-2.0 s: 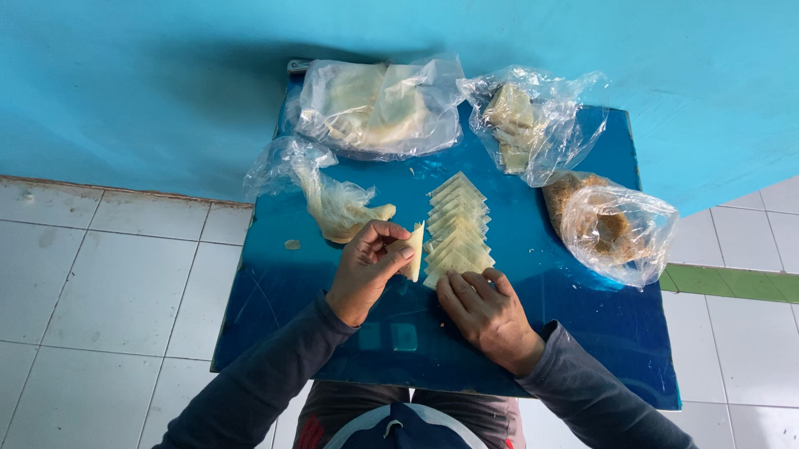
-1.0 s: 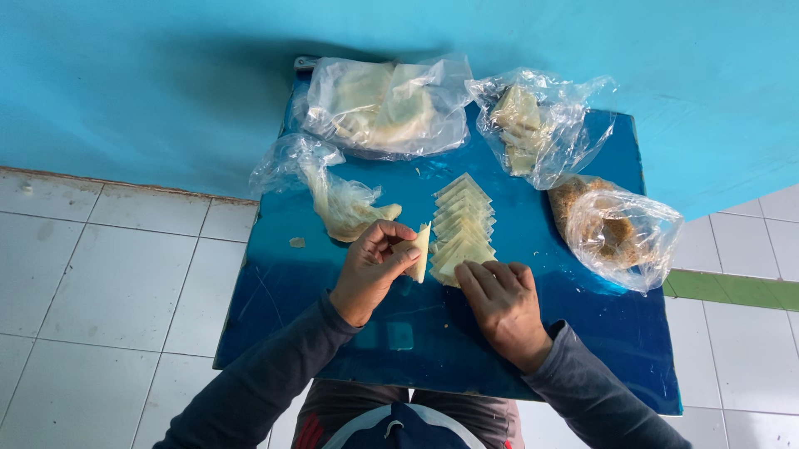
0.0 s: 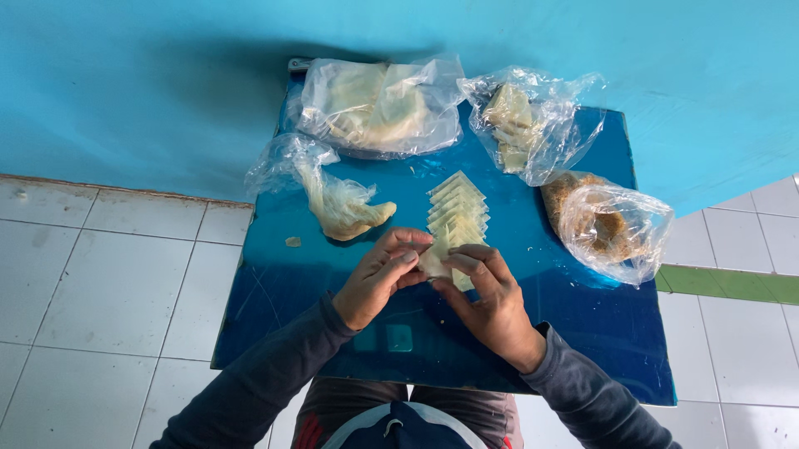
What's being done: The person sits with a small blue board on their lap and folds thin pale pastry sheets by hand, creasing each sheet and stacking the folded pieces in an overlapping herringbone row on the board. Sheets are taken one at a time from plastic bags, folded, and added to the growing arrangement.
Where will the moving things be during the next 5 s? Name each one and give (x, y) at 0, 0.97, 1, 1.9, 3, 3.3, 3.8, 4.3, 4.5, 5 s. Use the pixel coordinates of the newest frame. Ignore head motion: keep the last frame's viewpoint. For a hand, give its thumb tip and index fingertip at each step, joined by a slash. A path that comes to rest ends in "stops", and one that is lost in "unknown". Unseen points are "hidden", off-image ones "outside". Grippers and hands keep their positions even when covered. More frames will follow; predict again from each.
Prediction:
bunch of thin pale pastry sheets: (433, 261) (438, 273) (438, 274) (413, 258) (418, 263) (429, 280) (423, 269) (409, 267) stops
thin pale pastry sheet: hidden (456, 261) (456, 261) (500, 237) (461, 277) (462, 270) (462, 270) (462, 270) hidden hidden
thin pale pastry sheet: hidden hidden hidden hidden hidden hidden (455, 285) (475, 267) (462, 270) (458, 272)
left hand: (411, 255)/(426, 242) (427, 274)/(426, 252) (426, 274)/(425, 252) (395, 252)/(392, 238) (403, 259)/(402, 247) (420, 271)/(421, 258) (416, 270)/(412, 262) (394, 261)/(392, 251) stops
right hand: (436, 286)/(447, 261) (465, 266)/(460, 258) (466, 265)/(460, 258) (506, 243)/(505, 237) (438, 307)/(446, 271) (440, 295)/(442, 269) (468, 269)/(457, 264) (483, 283)/(472, 262) (466, 304)/(456, 276) (453, 311)/(443, 290)

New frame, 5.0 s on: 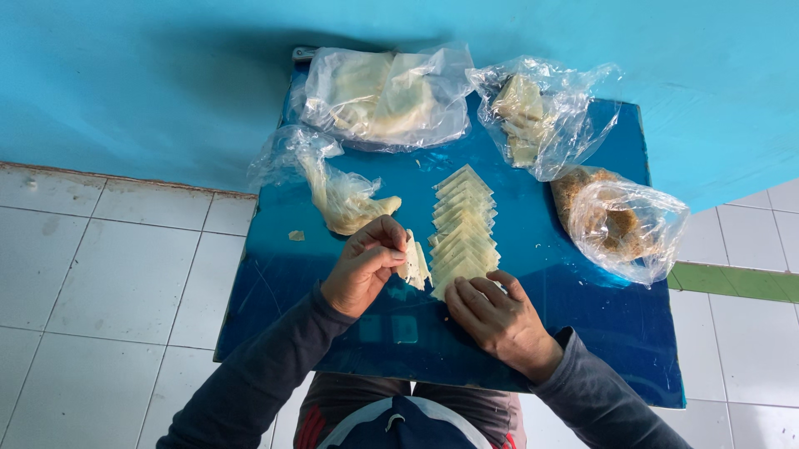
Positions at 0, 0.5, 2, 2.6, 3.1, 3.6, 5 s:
bunch of thin pale pastry sheets: (413, 263) (415, 269) (431, 293) (403, 285) stops
thin pale pastry sheet: hidden hidden (486, 288) (545, 277) (457, 283) (466, 288) (463, 287)
left hand: (397, 256)/(396, 246) (399, 262)/(397, 252) (400, 301)/(401, 292) (379, 284)/(381, 272) (377, 281)/(380, 269) (380, 284)/(382, 272) (384, 283)/(386, 269)
right hand: (458, 308)/(448, 287) (452, 318)/(448, 287) (509, 282)/(500, 274) (554, 270)/(556, 255) (460, 283)/(465, 263) (486, 320)/(489, 299) (478, 302)/(481, 296)

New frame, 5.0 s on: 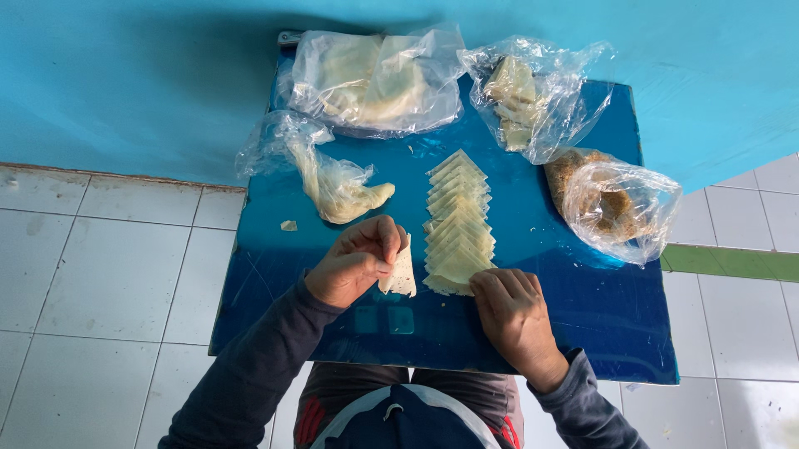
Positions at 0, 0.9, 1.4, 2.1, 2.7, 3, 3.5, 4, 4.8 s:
bunch of thin pale pastry sheets: (399, 271) (406, 285) (448, 295) (471, 305) (518, 314) (475, 298) (483, 287) (460, 278) (457, 291)
left hand: (379, 271)/(381, 257) (380, 283)/(381, 270) (438, 281)/(444, 262) (457, 304)/(459, 295) (454, 290)/(465, 280) (458, 281)/(464, 265) (461, 271)/(463, 259) (442, 273)/(437, 257) (441, 294)/(433, 280)
right hand: (474, 287)/(476, 280) (463, 306)/(465, 280) (426, 313)/(449, 276) (501, 289)/(502, 273) (513, 297)/(518, 275) (526, 300)/(521, 272) (500, 291)/(500, 264) (471, 268)/(477, 260) (469, 295)/(475, 287)

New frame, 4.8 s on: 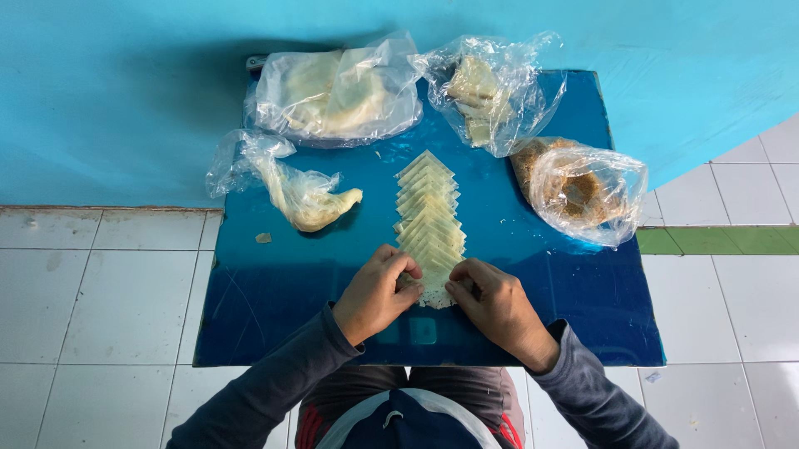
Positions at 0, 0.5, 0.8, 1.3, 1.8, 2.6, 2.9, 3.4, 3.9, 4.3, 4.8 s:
small plastic bag of pale paste: (303, 196) (303, 196) (299, 188) (304, 178) (310, 184) (314, 185) (313, 184) (314, 184) (319, 189) stops
left hand: (423, 291)/(414, 278) (412, 280)/(403, 259) (354, 204)/(344, 186) (352, 193)/(340, 182) (358, 199)/(346, 189) (356, 206)/(351, 193) (354, 199)/(346, 195) (385, 228)/(372, 179) (395, 264)/(383, 234) (423, 278)/(412, 224) (431, 284)/(413, 231)
right hand: (449, 289)/(455, 281) (457, 285)/(460, 267) (458, 232)/(443, 222) (391, 204)/(370, 182) (387, 218)/(368, 192) (397, 215)/(382, 191) (396, 215)/(377, 196) (479, 228)/(454, 216) (465, 272)/(439, 251) (464, 276)/(435, 255) (465, 287)/(436, 262)

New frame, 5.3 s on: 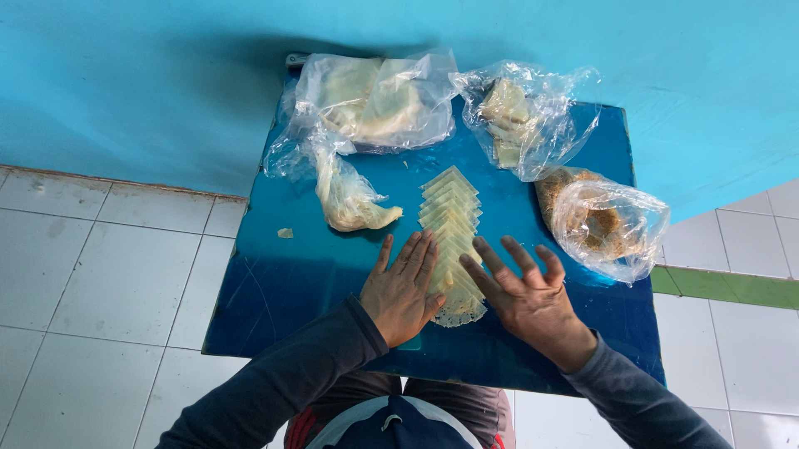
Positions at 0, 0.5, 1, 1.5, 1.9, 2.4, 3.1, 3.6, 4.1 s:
left hand: (443, 299)/(432, 246) (444, 298)/(432, 244) (445, 296)/(433, 242) (451, 293)/(434, 243) (456, 284)/(436, 239) (457, 285)/(434, 249) (454, 281)/(435, 247) stops
right hand: (498, 280)/(462, 263) (485, 291)/(443, 283) (495, 256)/(445, 250) (488, 247)/(446, 232) (482, 234)/(447, 216) (501, 213)/(468, 193) (494, 216)/(454, 198) (492, 218)/(446, 209) (484, 196)/(448, 176)

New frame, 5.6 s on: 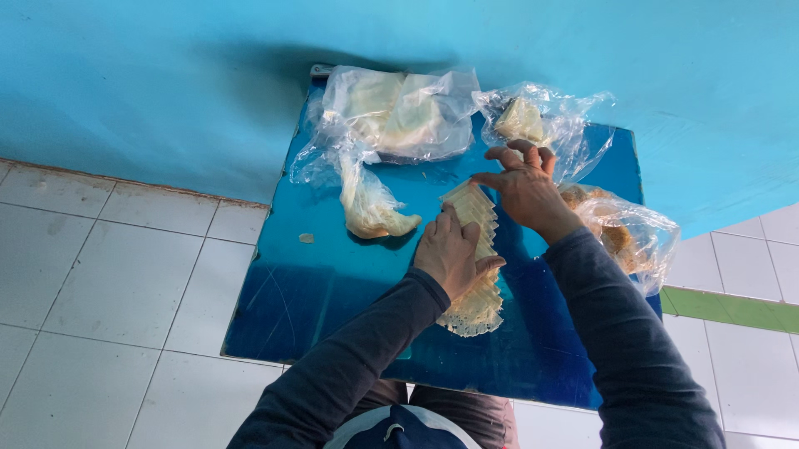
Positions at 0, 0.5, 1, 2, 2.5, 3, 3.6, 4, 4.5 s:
bunch of thin pale pastry sheets: (472, 316) (472, 316) (472, 316) (472, 316) (472, 316) (472, 316) (469, 307) (521, 303) (466, 340)
left hand: (504, 260)/(462, 231) (505, 262)/(463, 233) (493, 255)/(458, 226) (445, 327)/(422, 323) (446, 319)/(433, 319) (444, 315)/(433, 291) (442, 312)/(440, 297) (449, 321)/(443, 307) (437, 330)/(438, 310)
right hand: (506, 183)/(474, 183) (500, 202)/(469, 184) (503, 199)/(486, 184) (630, 291)/(640, 282) (639, 281)/(636, 267) (527, 330)/(537, 304) (483, 304)/(491, 288) (539, 291)/(542, 274) (450, 372)/(451, 338)

